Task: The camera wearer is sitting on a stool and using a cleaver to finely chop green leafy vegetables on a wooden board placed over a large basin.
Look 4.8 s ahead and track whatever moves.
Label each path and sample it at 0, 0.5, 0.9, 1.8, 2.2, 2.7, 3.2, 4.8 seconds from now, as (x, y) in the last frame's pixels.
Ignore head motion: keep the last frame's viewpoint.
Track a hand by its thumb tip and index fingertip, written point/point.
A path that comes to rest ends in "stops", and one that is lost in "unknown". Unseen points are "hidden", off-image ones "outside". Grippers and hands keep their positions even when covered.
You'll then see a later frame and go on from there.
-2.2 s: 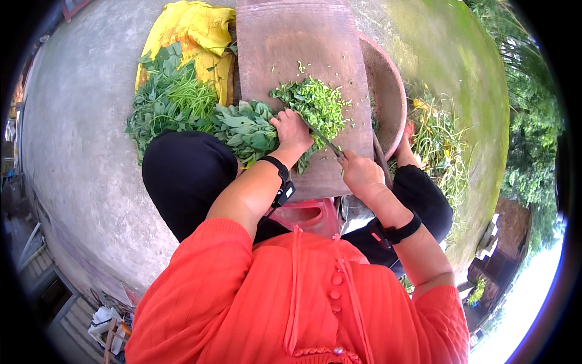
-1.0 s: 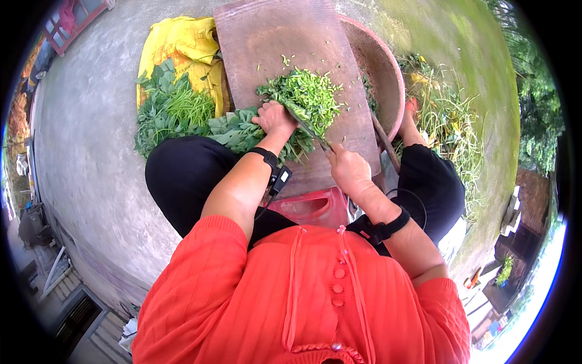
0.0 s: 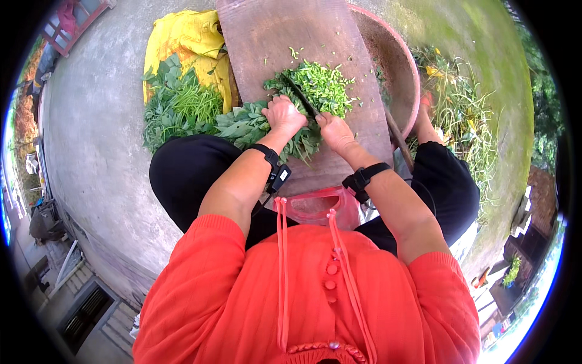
dark metal cleaver: (303, 100) (319, 124) (312, 105) (318, 117) (312, 107) (321, 123) (319, 131) (325, 115)
left hand: (301, 117)/(283, 103) (310, 132)/(291, 99) (305, 124)/(295, 109) (304, 123)/(289, 110) (305, 122)/(292, 108) (305, 120)/(291, 108) (304, 119)/(290, 108) (311, 142)/(282, 98)
right hand: (317, 117)/(319, 118) (338, 149)/(344, 148) (332, 120)/(338, 121) (335, 135)/(339, 133) (326, 123)/(330, 124) (335, 144)/(338, 143) (336, 162)/(340, 158) (345, 135)/(343, 142)

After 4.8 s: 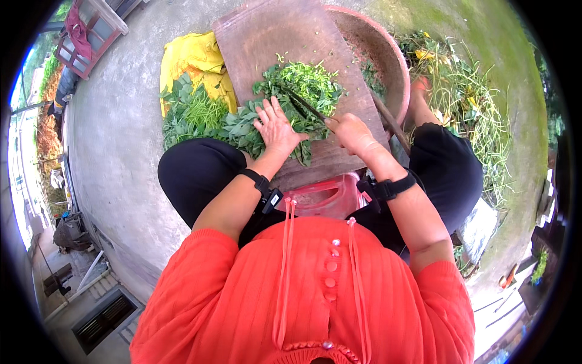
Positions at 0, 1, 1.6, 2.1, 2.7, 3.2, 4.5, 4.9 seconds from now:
dark metal cleaver: (307, 106) (324, 100) (353, 95) (327, 108) (321, 108) (312, 111) stops
bunch of leafy greens: (256, 131) (249, 118) (253, 133) (252, 125) (262, 121) (263, 126) stops
left hand: (305, 136)/(271, 98) (269, 117)/(265, 75) (302, 132)/(269, 99) (285, 121)/(271, 104) (299, 122)/(284, 94) (304, 118)/(295, 108) (306, 116)/(291, 105) (303, 117)/(288, 106)
right hand: (328, 121)/(330, 130) (347, 120)/(347, 124) (362, 111)/(358, 118) (334, 127)/(332, 135) (340, 130)/(340, 125) (335, 124)/(341, 121) (332, 123)/(337, 122) (330, 128)/(336, 126)

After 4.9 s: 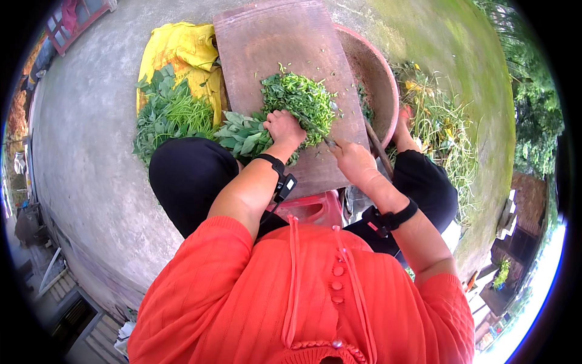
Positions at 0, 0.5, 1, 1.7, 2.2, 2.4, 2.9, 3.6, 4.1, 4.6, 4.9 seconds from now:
dark metal cleaver: (316, 130) (310, 125) (303, 119) (305, 131) (295, 119) (311, 112) (335, 127) (312, 124) (307, 134) (311, 127) (308, 118)
bunch of leafy greens: (253, 135) (249, 139) (252, 139) (252, 139) (249, 137) (254, 136) (256, 113) (256, 133) (253, 135) (256, 136) (257, 137)
left hand: (297, 131)/(282, 118) (294, 133)/(278, 116) (301, 134)/(282, 114) (296, 132)/(279, 116) (289, 138)/(277, 115) (285, 131)/(273, 110) (286, 113)/(281, 93) (295, 144)/(289, 99) (296, 132)/(284, 117) (300, 132)/(282, 115) (303, 134)/(287, 115)
right hand: (331, 149)/(334, 147) (326, 146)/(329, 145) (320, 144)/(323, 142) (321, 153)/(323, 150) (309, 138)/(310, 140) (325, 141)/(319, 142) (340, 147)/(333, 150) (325, 145)/(322, 150) (330, 158)/(329, 150) (328, 146)/(332, 144) (325, 137)/(330, 137)

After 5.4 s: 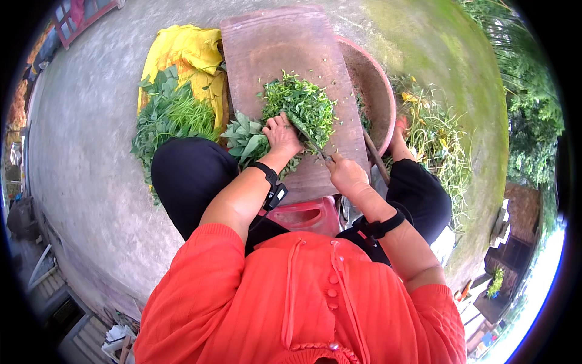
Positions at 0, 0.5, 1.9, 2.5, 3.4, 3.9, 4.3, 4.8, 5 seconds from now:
dark metal cleaver: (309, 139) (300, 124) (306, 138) (298, 132) (295, 129) (292, 122) (302, 144) (302, 146) (296, 137)
bunch of leafy greens: (256, 141) (255, 143) (253, 148) (251, 149) (249, 151) (254, 150) (253, 152) stops
left hand: (300, 144)/(281, 117) (298, 145)/(281, 125) (297, 139)/(279, 126) (295, 144)/(276, 125) (295, 143)/(276, 128) stops
right hand: (329, 164)/(334, 162) (317, 141)/(321, 142) (321, 159)/(324, 157) (315, 147)/(317, 145) (317, 147)/(321, 146) (311, 141)/(315, 140) (323, 167)/(326, 162) (320, 167)/(323, 162) (316, 156)/(319, 152)

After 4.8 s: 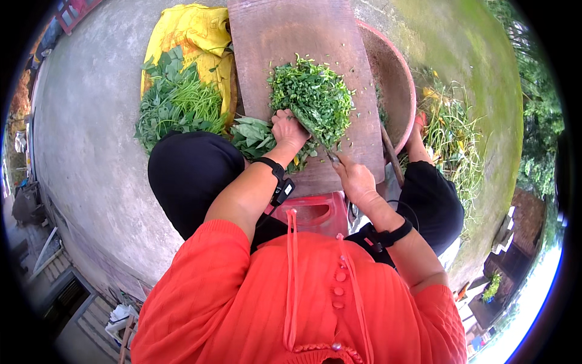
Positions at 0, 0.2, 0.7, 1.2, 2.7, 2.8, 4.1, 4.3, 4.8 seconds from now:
dark metal cleaver: (317, 138) (312, 127) (316, 136) (307, 119) (311, 138) (311, 139) (299, 127) (310, 144) (294, 131)
left hand: (310, 128)/(294, 117) (310, 132)/(293, 117) (309, 132)/(289, 111) (305, 132)/(293, 117) (302, 132)/(284, 117) (303, 130)/(283, 115) (287, 132)/(281, 122) (289, 129)/(284, 123) (290, 133)/(277, 117)
right hand: (335, 163)/(338, 157) (332, 150)/(335, 145) (333, 163)/(337, 156) (324, 139)/(327, 133) (328, 156)/(331, 153) (329, 162)/(332, 157) (311, 143)/(315, 143) (327, 165)/(330, 162) (304, 146)/(307, 145)

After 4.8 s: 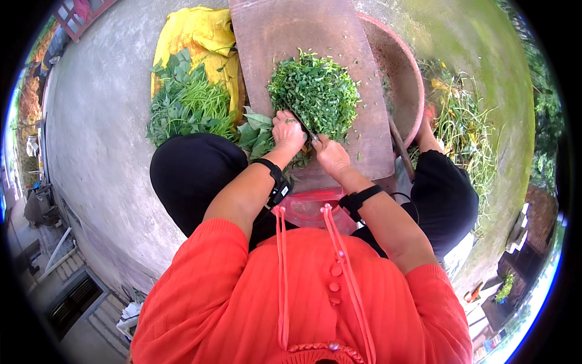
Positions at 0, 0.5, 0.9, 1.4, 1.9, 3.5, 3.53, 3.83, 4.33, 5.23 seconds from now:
dark metal cleaver: (302, 126) (307, 118) (323, 107) (356, 90) (334, 120) (329, 111) (330, 110) (336, 132) (332, 127) (333, 124)
bunch of leafy greens: (266, 137) (269, 134) (257, 106) (276, 107) (299, 118) (289, 132) (290, 131) (288, 135) stops
left hand: (298, 128)/(285, 113) (307, 138)/(283, 108) (288, 106)/(279, 87) (297, 103)/(285, 84) (317, 121)/(302, 78) (323, 123)/(310, 109) (322, 124)/(310, 109) (326, 119)/(309, 109) (321, 121)/(305, 104) (318, 124)/(304, 111)
right hand: (312, 141)/(315, 140) (323, 137)/(324, 140) (346, 129)/(340, 135) (373, 118)/(360, 124) (349, 141)/(344, 147) (347, 127)/(349, 130) (348, 129)/(349, 133) (358, 159)/(361, 156) (353, 151)/(353, 150) (348, 140)/(350, 142)

